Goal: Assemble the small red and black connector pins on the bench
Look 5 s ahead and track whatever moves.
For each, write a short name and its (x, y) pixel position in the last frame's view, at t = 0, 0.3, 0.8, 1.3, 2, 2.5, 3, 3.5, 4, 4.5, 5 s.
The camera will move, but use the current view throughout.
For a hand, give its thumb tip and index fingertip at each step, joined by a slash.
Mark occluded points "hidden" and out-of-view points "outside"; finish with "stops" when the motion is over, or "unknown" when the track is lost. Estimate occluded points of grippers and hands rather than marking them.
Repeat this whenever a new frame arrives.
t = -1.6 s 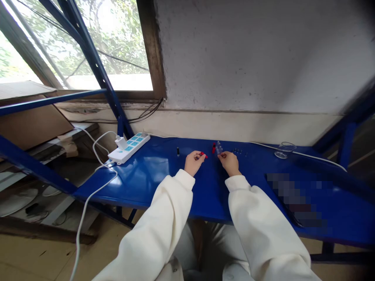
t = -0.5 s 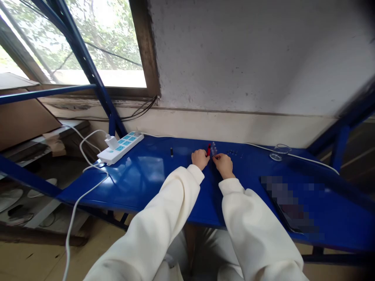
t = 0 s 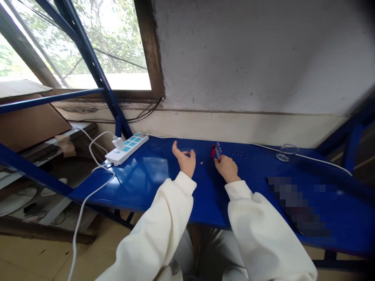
black connector pin: (176, 152) (175, 152) (197, 152) (198, 152) (198, 153) (198, 151) (197, 151) (198, 151) (204, 157) stops
left hand: (193, 151)/(178, 142) (183, 151)/(173, 148) (200, 151)/(201, 149) (201, 152)/(202, 151) (200, 151)/(200, 150) (199, 151)/(199, 150) (197, 150)/(198, 149) (201, 152)/(201, 151) (212, 158)/(209, 159) (216, 160)/(212, 161) (213, 161)/(215, 155)
right hand: (216, 160)/(219, 162) (213, 159)/(215, 165) (208, 155)/(205, 160) (208, 155)/(205, 159) (208, 155)/(206, 156) (208, 156)/(206, 156) (208, 156)/(205, 154) (207, 158)/(204, 154) (218, 159)/(218, 159) stops

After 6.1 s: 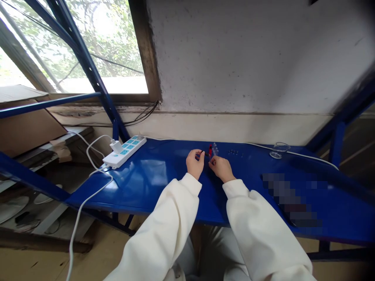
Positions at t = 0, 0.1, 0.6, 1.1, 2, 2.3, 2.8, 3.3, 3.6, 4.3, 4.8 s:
black connector pin: (199, 155) (199, 155) (198, 156) (199, 156) (203, 157) (190, 151) (171, 152) stops
left hand: (204, 153)/(203, 152) (204, 152)/(203, 152) (204, 153)/(202, 153) (206, 153)/(204, 153) (210, 157)/(207, 160) (194, 155)/(191, 156) (173, 157)/(171, 157) (173, 157)/(169, 156) (190, 158)/(189, 158) (207, 157)/(209, 155) (206, 155)/(205, 154)
right hand: (211, 163)/(211, 164) (211, 163)/(212, 164) (212, 163)/(212, 163) (211, 160)/(212, 163) (209, 159)/(210, 162) (207, 159)/(206, 158) (210, 158)/(207, 157) (219, 161)/(221, 160) (216, 160)/(218, 161) stops

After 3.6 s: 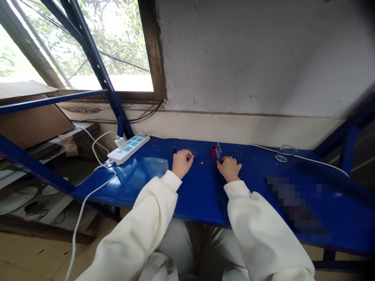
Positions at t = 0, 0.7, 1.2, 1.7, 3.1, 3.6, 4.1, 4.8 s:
red connector pin: (213, 155) (213, 155) (211, 154) (211, 153) (205, 146) (180, 151) stops
left hand: (193, 157)/(192, 157) (210, 158)/(213, 156) (209, 155)/(208, 154) (209, 155)/(208, 154) (205, 143)/(205, 144) (180, 149)/(180, 148) stops
right hand: (219, 161)/(221, 162) (219, 159)/(221, 159) (218, 158)/(220, 159) (216, 160)/(217, 162) (213, 155)/(213, 153) stops

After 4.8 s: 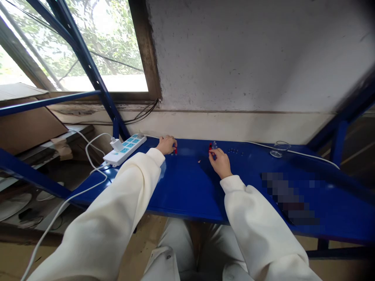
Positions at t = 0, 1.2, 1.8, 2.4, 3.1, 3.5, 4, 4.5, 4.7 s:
red connector pin: hidden (210, 150) (206, 152) (203, 154) (202, 154) (202, 154) (202, 154) (197, 152) (196, 152)
clear plastic sleeve: hidden hidden hidden hidden (211, 157) (211, 159) (210, 157) (204, 153) (203, 153)
left hand: (175, 148)/(176, 148) (208, 154)/(211, 149) (203, 152)/(203, 153) (199, 155)/(200, 156) (199, 155)/(199, 155) (200, 155)/(200, 155) (200, 155)/(199, 156) (194, 152)/(193, 153) (193, 152)/(192, 152)
right hand: (211, 154)/(209, 152) (215, 155)/(218, 155) (215, 154)/(216, 154) (216, 156)/(216, 156) (211, 159)/(207, 157) (216, 157)/(213, 154) (215, 158)/(214, 158) (210, 156)/(208, 156) (209, 156)/(207, 156)

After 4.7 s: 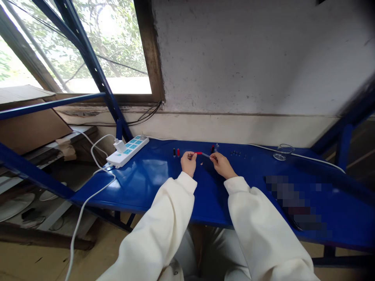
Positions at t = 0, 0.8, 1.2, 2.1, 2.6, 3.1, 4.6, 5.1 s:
red connector pin: (199, 154) (206, 153) (204, 155) (185, 148) (182, 151) stops
left hand: (195, 154)/(195, 154) (206, 160)/(206, 151) (200, 153)/(201, 153) (185, 146)/(185, 147) (182, 149)/(182, 150) (182, 150)/(182, 150) (210, 158)/(213, 145) (211, 153)/(213, 150)

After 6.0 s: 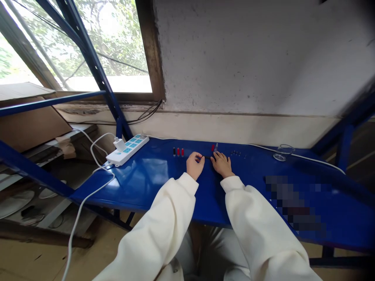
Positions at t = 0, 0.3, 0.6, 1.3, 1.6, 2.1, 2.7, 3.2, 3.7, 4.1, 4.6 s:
black connector pin: (204, 157) (205, 156) (203, 154) (202, 155) (204, 154) (208, 155) (188, 150) stops
clear plastic sleeve: hidden (212, 159) (213, 151) (212, 152) (213, 152) (212, 155) (188, 154) stops
left hand: (204, 157)/(203, 157) (203, 157)/(202, 154) (201, 155)/(199, 155) (200, 155)/(199, 155) (203, 155)/(202, 155) (207, 154)/(206, 153) (189, 149)/(188, 149) (188, 150)/(188, 149) (187, 151)/(188, 149) (193, 147)/(194, 142) (212, 154)/(214, 142)
right hand: (212, 157)/(213, 153) (212, 158)/(210, 156) (219, 152)/(216, 150) (219, 150)/(217, 151) (218, 150)/(216, 151) (215, 153)/(212, 151) (211, 157)/(209, 151) (211, 157)/(209, 151) (213, 156)/(211, 151) (219, 154)/(217, 150) (223, 155)/(222, 151)

